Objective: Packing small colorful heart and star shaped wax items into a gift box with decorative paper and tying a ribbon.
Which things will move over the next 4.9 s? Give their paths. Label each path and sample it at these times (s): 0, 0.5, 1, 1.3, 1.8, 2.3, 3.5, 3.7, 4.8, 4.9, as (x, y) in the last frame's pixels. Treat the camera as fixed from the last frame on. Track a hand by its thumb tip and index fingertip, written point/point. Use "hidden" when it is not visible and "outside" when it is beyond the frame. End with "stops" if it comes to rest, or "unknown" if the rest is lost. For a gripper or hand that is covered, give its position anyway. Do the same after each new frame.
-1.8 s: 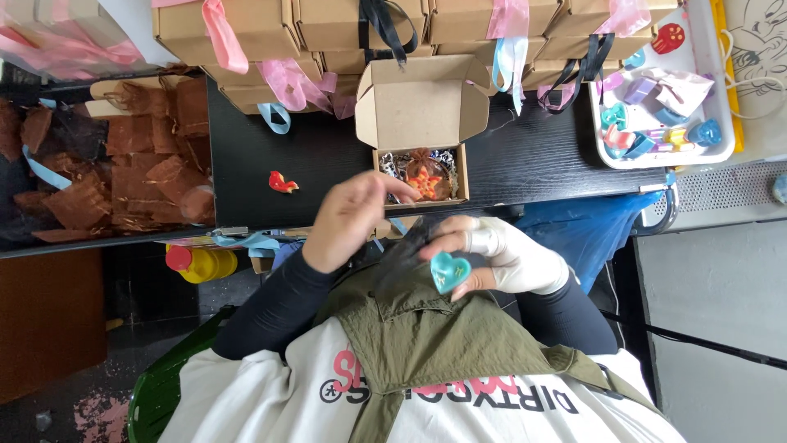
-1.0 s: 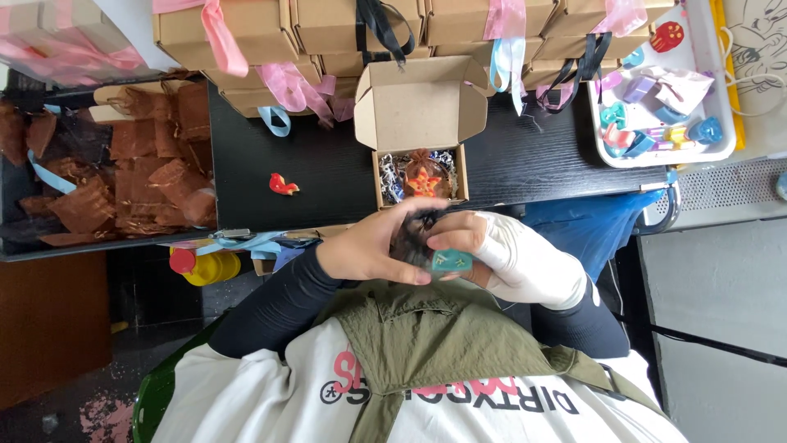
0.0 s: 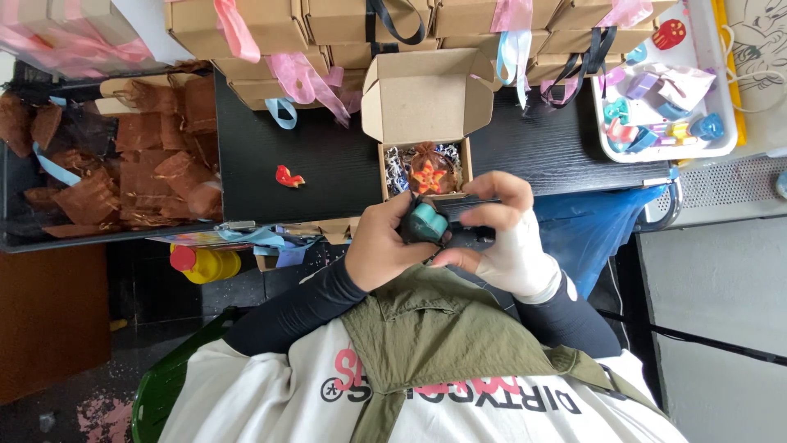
teal wax heart: (428, 220) (423, 258) (407, 249) (397, 245) (426, 207) (446, 161) stops
red and yellow wax piece: (288, 177) (288, 177) (288, 177) (288, 177) (288, 177) (288, 177) (298, 180) (316, 182) (426, 263) (413, 267)
black organza drawstring pouch: (423, 226) (423, 248) (409, 246) (400, 244) (436, 202) (459, 159) (454, 150) (449, 156) stops
left hand: (438, 248)/(429, 218) (430, 235)/(431, 221) (376, 191)/(412, 187) (370, 183)/(405, 187) (382, 179)/(400, 170) (420, 202)/(410, 200) (314, 184)/(294, 159) (331, 186)/(314, 161) (300, 172)/(342, 139) (304, 177)/(341, 142)
right hand: (435, 267)/(461, 205) (440, 252)/(458, 234) (452, 254)/(474, 242) (467, 247)/(487, 239) (433, 216)/(436, 186) (454, 151)/(479, 158) (424, 200)/(442, 156) (435, 195)/(448, 153) (426, 278)/(421, 249) (414, 286)/(408, 256)

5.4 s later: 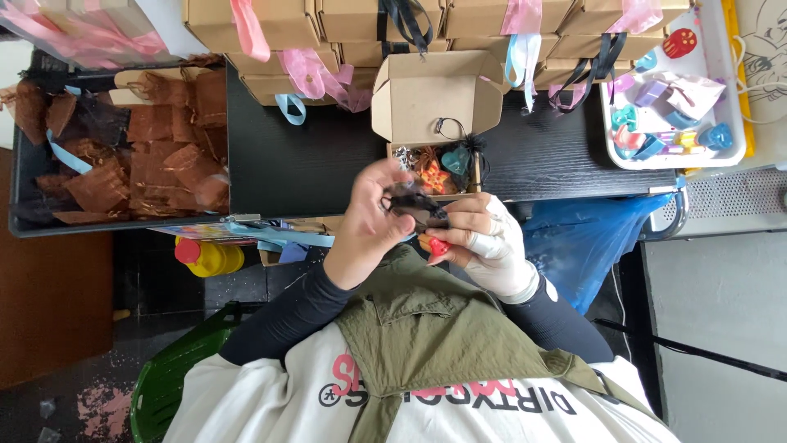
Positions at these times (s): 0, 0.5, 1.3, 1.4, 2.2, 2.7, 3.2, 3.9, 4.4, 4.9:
red and yellow wax piece: (435, 246) (469, 244) (429, 287) (436, 285) (465, 264) (432, 241) (404, 234) hidden hidden (390, 237)
black organza drawstring pouch: (416, 207) (406, 219) (392, 285) (402, 291) (416, 246) (415, 240) (411, 231) (404, 227) (400, 226) (399, 237)
left hand: (406, 218)/(396, 164) (402, 217)/(393, 207) (386, 249)/(409, 254) (391, 260)/(401, 268) (413, 278)/(421, 236) (421, 263)/(421, 218) (431, 258)/(419, 221) (401, 199)/(406, 213) (390, 187)/(402, 190) (381, 183)/(397, 190)
right hand: (429, 262)/(433, 232) (463, 263)/(466, 229) (443, 309)/(425, 281) (446, 300)/(431, 276) (465, 305)/(465, 266) (434, 276)/(443, 236) (423, 279)/(425, 223) (411, 256)/(404, 244) (411, 245)/(426, 232) (443, 287)/(471, 285)

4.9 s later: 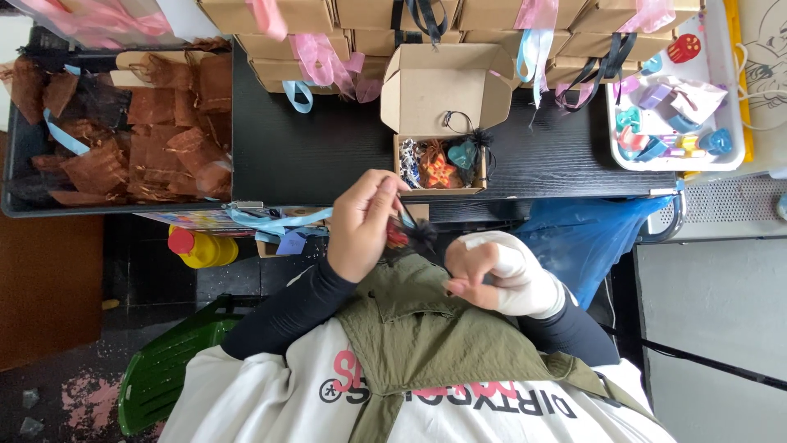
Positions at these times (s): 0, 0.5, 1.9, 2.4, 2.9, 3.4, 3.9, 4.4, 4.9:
teal wax heart: (462, 154) (462, 154) (462, 154) (462, 154) (462, 154) (464, 175) (473, 184) (484, 192) hidden
red and yellow wax piece: (396, 234) (409, 217) hidden (401, 175) (401, 175) (404, 174) (405, 185) hidden hidden
black organza drawstring pouch: (467, 150) (467, 150) (467, 150) (467, 150) (467, 150) (469, 171) (474, 180) (484, 189) hidden
black organza drawstring pouch: (406, 234) (418, 216) (411, 173) (405, 171) (405, 171) (408, 171) (411, 180) (408, 186) hidden
small cardboard gift box: (441, 153) (441, 153) (437, 176) (430, 176) (430, 174) (430, 176) (435, 188) (437, 198) (439, 218)
left hand: (388, 179)/(403, 187) (405, 181)/(406, 186) (409, 187)/(403, 177) (407, 223)/(364, 136) (415, 219)/(370, 134) (417, 223)/(365, 130) (419, 228)/(362, 133) (418, 230)/(392, 159) (417, 252)/(406, 192)
right hand: (449, 285)/(478, 283) (407, 244)/(421, 195) (479, 178)/(486, 174) (458, 208)/(486, 176) (416, 237)/(419, 218) (459, 207)/(500, 158) (446, 227)/(472, 174) (460, 255)/(525, 194) (452, 256)/(485, 206)

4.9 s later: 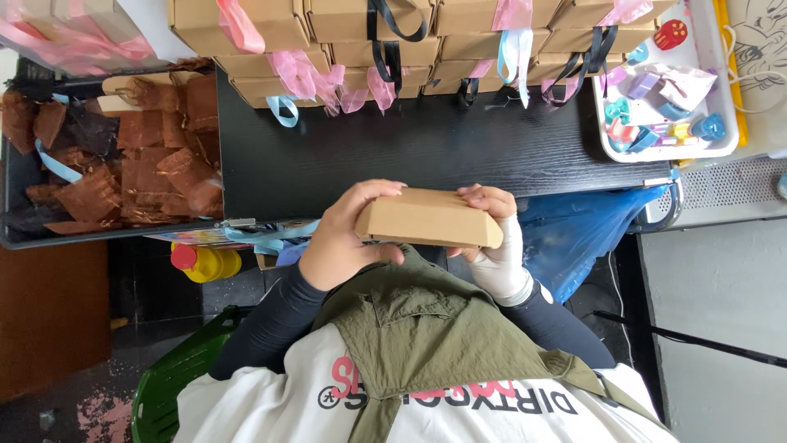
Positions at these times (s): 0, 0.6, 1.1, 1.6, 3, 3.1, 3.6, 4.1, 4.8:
small cardboard gift box: (428, 219) (431, 214) (429, 224) (409, 177) (421, 146) stops
light blue ribbon: hidden hidden hidden hidden (301, 226) (282, 229) (294, 237) (285, 231) (344, 257)
left hand: (408, 254)/(394, 194) (414, 245)/(387, 164) (408, 249)/(404, 221) (386, 212)/(398, 189) (234, 234)/(226, 238) (232, 235)/(226, 235) (218, 235)/(213, 230) (199, 218)/(198, 215) (336, 263)/(343, 246)
right hand: (445, 255)/(475, 204) (455, 231)/(506, 156) (458, 251)/(470, 218) (429, 220)/(431, 218) (419, 198)/(424, 190) (419, 198)/(424, 190) (420, 197)/(426, 192) (419, 199)/(424, 192) (368, 261)/(346, 205)

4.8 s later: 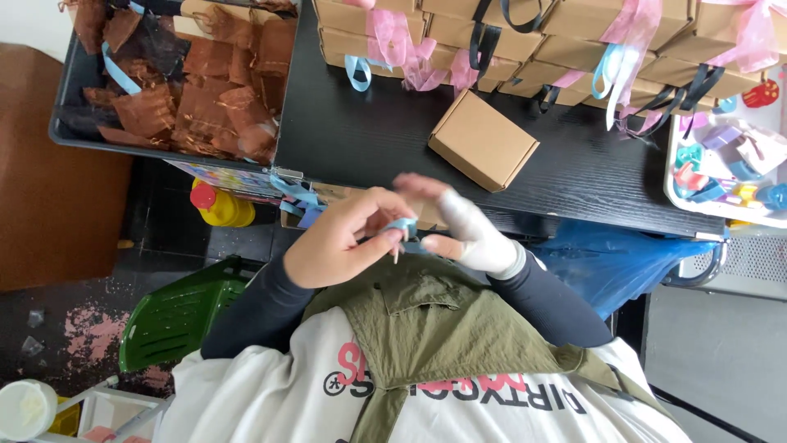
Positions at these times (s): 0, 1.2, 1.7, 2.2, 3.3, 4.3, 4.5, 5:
small cardboard gift box: (482, 140) (482, 140) (479, 144) (446, 173) (445, 168) (478, 178) stops
light blue ribbon: (403, 231) (440, 207) (437, 236) (441, 249) (512, 165) (538, 226) (536, 170) (537, 178)
left hand: (396, 234)/(406, 220) (349, 187)/(361, 169) (377, 224)/(397, 232) (447, 198)/(447, 184) (440, 165)/(425, 131) (547, 283)/(610, 176) (535, 260)/(577, 202) (467, 229)/(532, 152)
right hand: (424, 241)/(417, 180) (583, 219)/(596, 186) (483, 193)/(518, 119) (440, 230)/(506, 169) (538, 159)/(533, 169) (480, 220)/(493, 156) (538, 158)/(535, 142) (597, 149)/(568, 148)

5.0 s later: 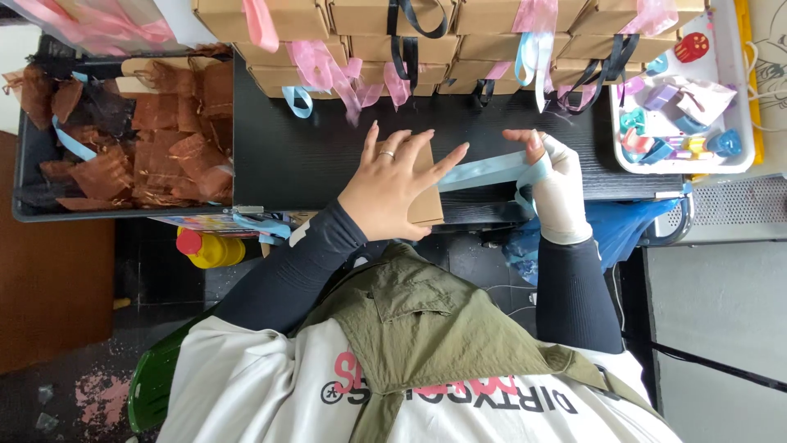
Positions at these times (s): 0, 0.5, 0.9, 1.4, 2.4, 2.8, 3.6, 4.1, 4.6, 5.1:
light blue ribbon: (482, 172) (503, 172) (502, 179) (494, 180) (394, 201) (396, 207) (418, 191) stops
left hand: (426, 233)/(466, 149) (406, 235)/(451, 175) (412, 232)/(441, 171) (419, 233)/(440, 162) (414, 169)/(382, 112) (414, 170)/(379, 114) (417, 172)/(395, 115) (420, 173)/(403, 119) stops
right hand: (530, 134)/(507, 137) (596, 123)/(565, 135) (584, 159)/(596, 124) (606, 185)/(621, 148) (428, 143)/(434, 135) (418, 155)/(417, 120) (452, 203)/(446, 180) (473, 161)/(456, 140) (468, 177)/(482, 191) (423, 175)/(423, 137)

